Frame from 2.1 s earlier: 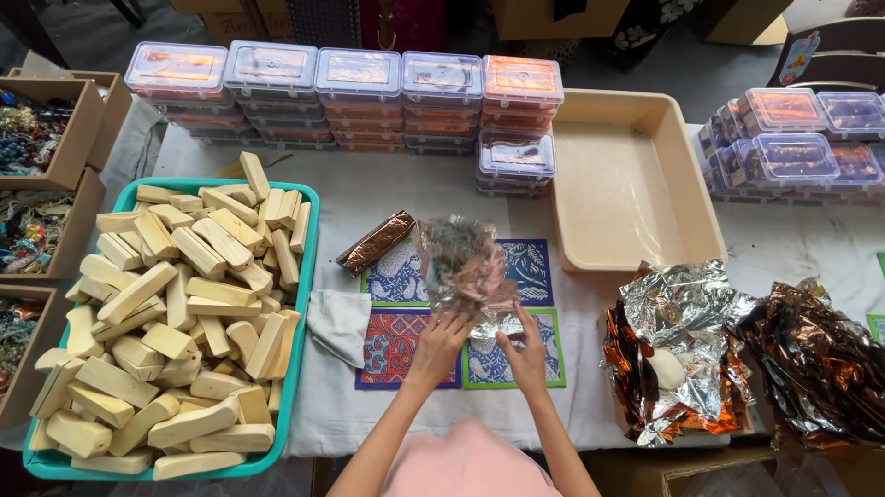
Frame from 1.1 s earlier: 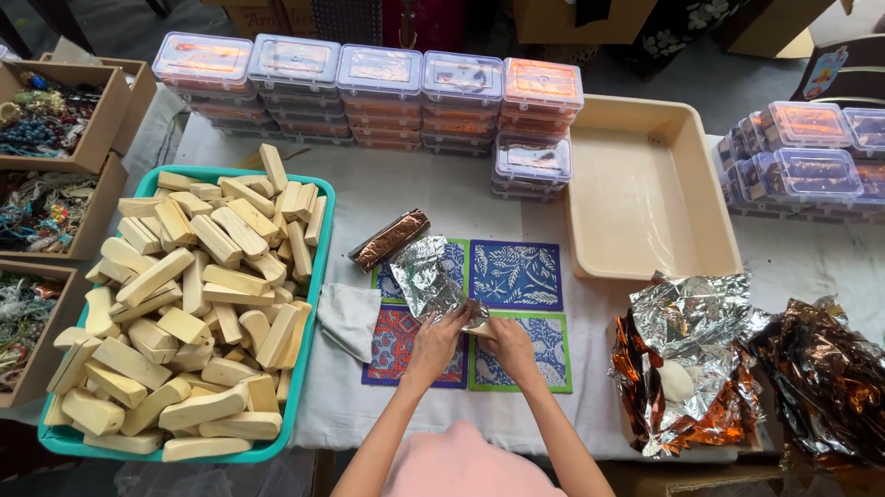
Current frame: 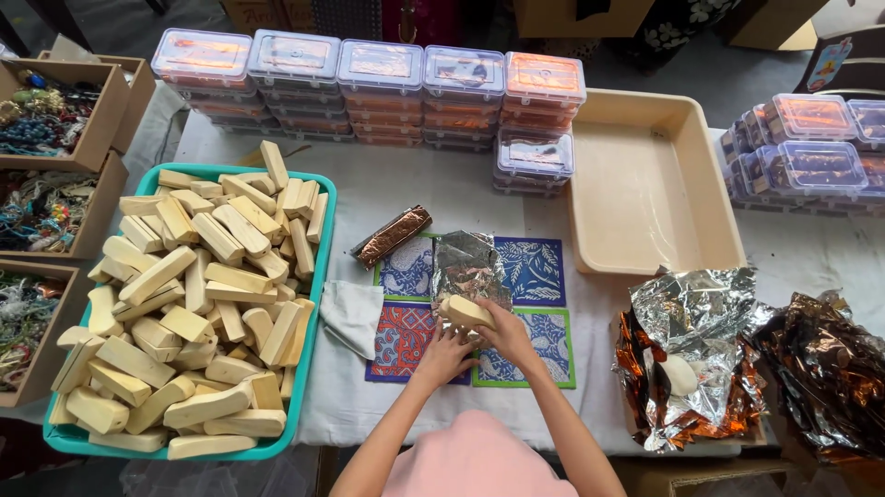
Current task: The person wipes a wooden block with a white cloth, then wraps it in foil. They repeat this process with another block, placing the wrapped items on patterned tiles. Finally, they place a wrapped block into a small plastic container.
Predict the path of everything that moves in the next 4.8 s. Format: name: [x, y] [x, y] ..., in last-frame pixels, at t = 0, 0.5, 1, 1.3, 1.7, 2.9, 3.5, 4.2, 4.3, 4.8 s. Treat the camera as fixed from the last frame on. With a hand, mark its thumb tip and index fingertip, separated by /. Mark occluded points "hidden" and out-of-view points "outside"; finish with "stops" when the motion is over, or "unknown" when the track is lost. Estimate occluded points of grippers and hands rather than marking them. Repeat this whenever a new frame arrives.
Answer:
copper and silver foil wrapper: [467, 271] [465, 275] [465, 275] [465, 275] [465, 275] [463, 275] [467, 281] [464, 291] stops
left hand: [478, 362]/[480, 339] [450, 325]/[449, 296] [465, 332]/[461, 304] [468, 332]/[461, 303] [458, 332]/[455, 303] [470, 337]/[467, 329] [465, 332]/[465, 314] [462, 320]/[457, 315] [469, 330]/[464, 311] [472, 335]/[468, 315]
right hand: [477, 328]/[480, 300] [483, 325]/[485, 304] [487, 324]/[491, 296] [492, 331]/[489, 298] [490, 331]/[493, 297] [488, 344]/[489, 293] [491, 336]/[487, 307] [488, 316]/[490, 314] [487, 317]/[490, 315] [489, 320]/[498, 297]

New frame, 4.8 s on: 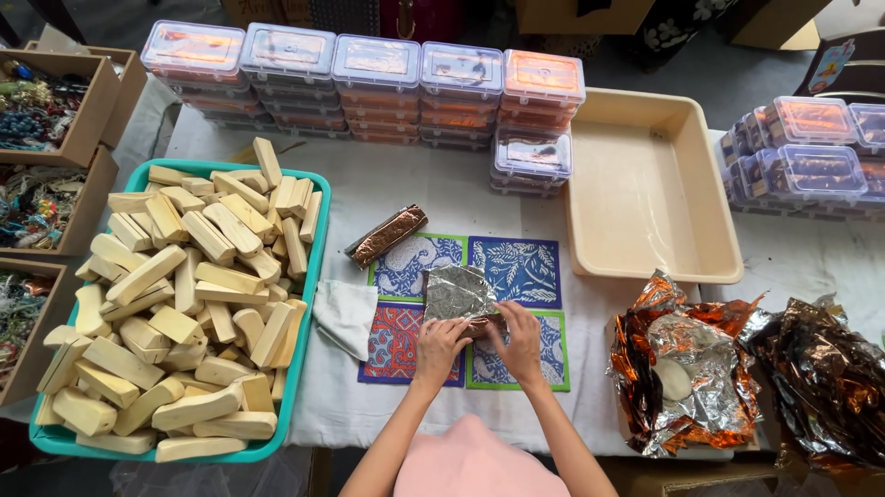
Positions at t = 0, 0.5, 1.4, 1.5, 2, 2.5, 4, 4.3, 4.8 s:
copper and silver foil wrapper: [460, 298] [461, 293] [460, 299] [460, 298] [452, 308] [455, 311] [463, 327] [455, 331] [465, 331]
left hand: [471, 340]/[467, 319] [458, 336]/[467, 306] [459, 337]/[461, 308] [458, 337]/[460, 307] [437, 332]/[428, 320] [441, 314]/[415, 296] [446, 326]/[451, 314] [405, 331]/[411, 322] [451, 346]/[458, 324]
right hand: [488, 325]/[498, 303] [483, 336]/[477, 305] [483, 334]/[472, 303] [483, 334]/[471, 301] [481, 342]/[476, 313] [481, 346]/[477, 317] [489, 335]/[482, 321] [484, 340]/[480, 322] [486, 343]/[479, 326]

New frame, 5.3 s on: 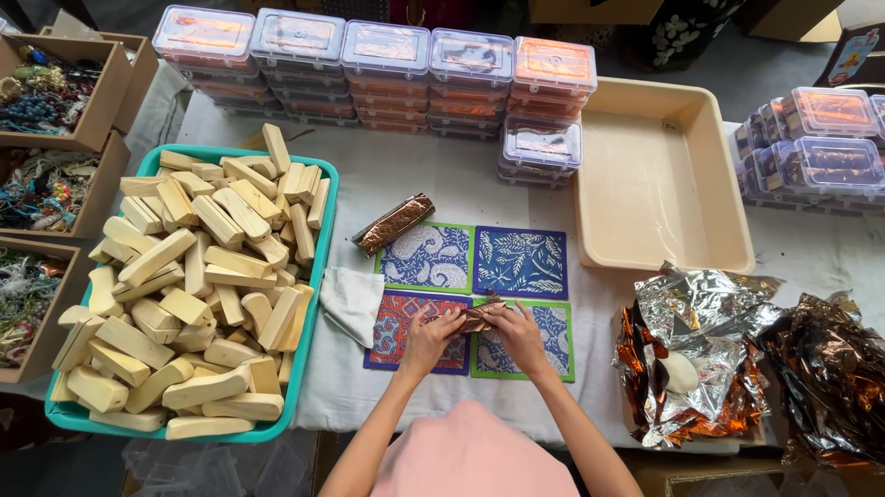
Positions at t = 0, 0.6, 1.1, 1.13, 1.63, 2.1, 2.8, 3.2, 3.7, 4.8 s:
copper and silver foil wrapper: [472, 319] [470, 309] [471, 307] [471, 307] [478, 307] [481, 306] [480, 303] [480, 304] [426, 245] [410, 243]
left hand: [450, 330]/[463, 314] [449, 322]/[459, 308] [456, 321]/[462, 303] [457, 321]/[462, 304] [450, 322]/[463, 307] [448, 322]/[463, 305] [458, 314]/[461, 301] [457, 319]/[462, 303] [410, 258]/[411, 247] [480, 351]/[476, 316]
right hand: [493, 326]/[485, 314] [490, 306]/[485, 298] [490, 309]/[484, 300] [491, 311]/[485, 301] [500, 309]/[501, 302] [507, 292]/[524, 272] [509, 313]/[519, 298] stops

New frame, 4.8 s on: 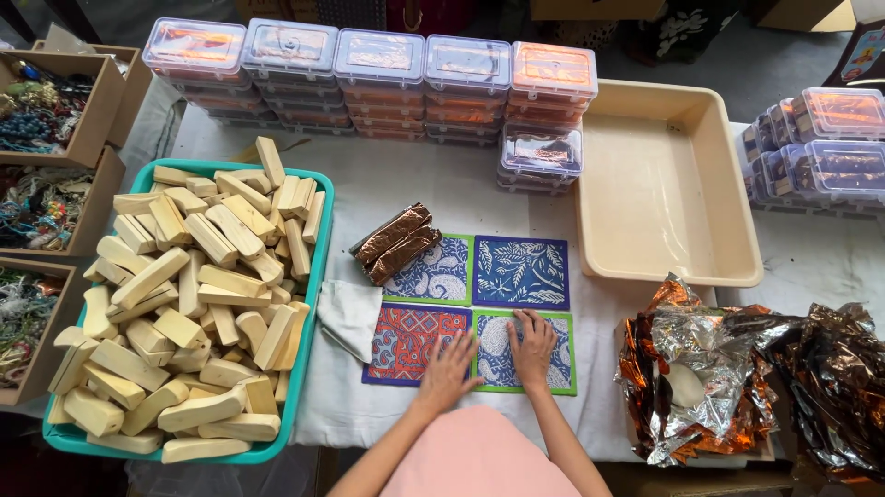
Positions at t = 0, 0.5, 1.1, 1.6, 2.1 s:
left hand: [480, 368]/[475, 333] [490, 400]/[477, 343] [475, 397]/[470, 348] [473, 384]/[473, 345] [481, 380]/[466, 338]
right hand: [509, 325]/[518, 311] [512, 344]/[529, 325] [540, 334]/[571, 323] [534, 334]/[562, 323] [479, 353]/[495, 324]

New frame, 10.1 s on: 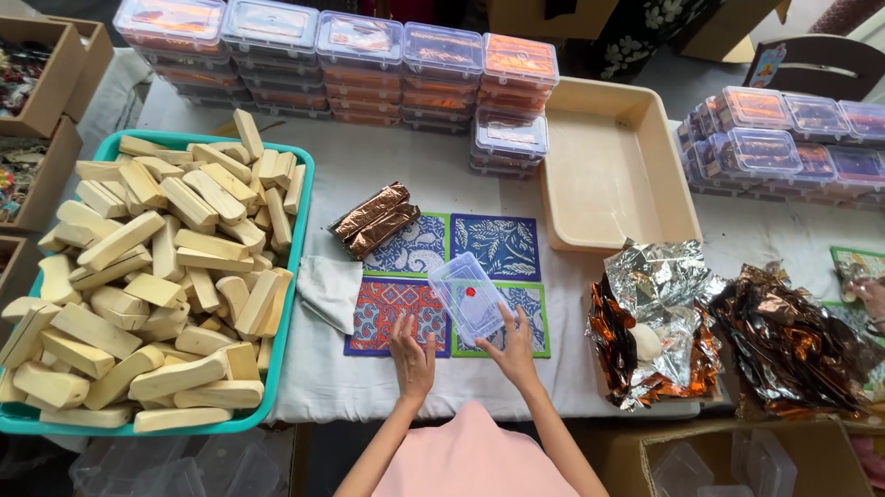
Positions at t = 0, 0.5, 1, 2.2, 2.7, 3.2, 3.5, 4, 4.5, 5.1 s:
white cloth: [329, 290] [329, 290] [329, 290] [329, 290] [377, 269] [456, 328] [462, 310] [452, 316] [444, 339] [458, 283]
clear plastic container with hinged lid: [469, 297] [468, 288] [470, 291] [446, 283] [455, 271] [455, 271] [455, 271] [467, 272] [453, 281] [457, 285]
left hand: [433, 335]/[410, 316] [440, 339]/[421, 317] [445, 342]/[427, 316] [350, 333]/[330, 313] [373, 289]/[372, 280] [449, 288]/[460, 287] [443, 295]/[441, 280] [431, 286]/[420, 267] [433, 316]/[429, 312] [423, 308]/[419, 293]
right hand: [475, 339]/[498, 303] [463, 332]/[499, 291] [499, 289]/[498, 287] [454, 311]/[466, 272] [455, 304]/[469, 272] [473, 291]/[470, 270] [484, 287]/[486, 271] [478, 282]/[485, 262] [451, 325]/[450, 305] [479, 285]/[482, 277]

